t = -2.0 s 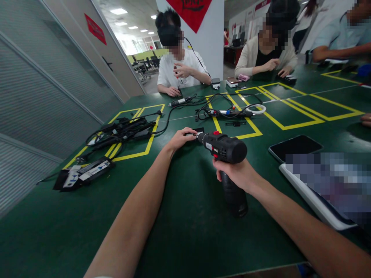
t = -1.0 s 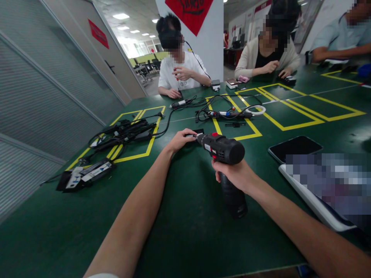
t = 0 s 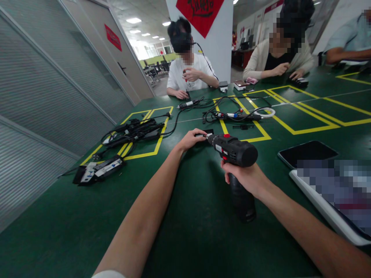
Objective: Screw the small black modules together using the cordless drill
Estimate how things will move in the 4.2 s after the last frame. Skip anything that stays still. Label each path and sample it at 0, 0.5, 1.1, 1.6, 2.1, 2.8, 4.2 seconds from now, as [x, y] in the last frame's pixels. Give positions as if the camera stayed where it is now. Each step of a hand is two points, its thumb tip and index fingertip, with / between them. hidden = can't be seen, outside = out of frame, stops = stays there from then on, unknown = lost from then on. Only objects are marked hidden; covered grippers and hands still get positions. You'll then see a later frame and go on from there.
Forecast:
black cordless drill: [238, 159] [240, 156] [240, 156] [240, 157] [240, 156] [240, 156] [245, 152]
right hand: [221, 168]/[224, 165] [224, 164]/[225, 162] [224, 164]/[225, 163] [224, 165]/[223, 165] [224, 165]/[224, 163] [225, 164]/[225, 162] [229, 162]/[228, 161]

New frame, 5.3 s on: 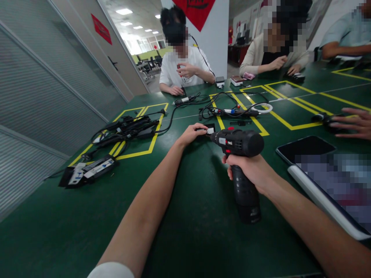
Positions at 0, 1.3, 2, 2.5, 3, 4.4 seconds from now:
black cordless drill: [242, 151] [238, 156] stops

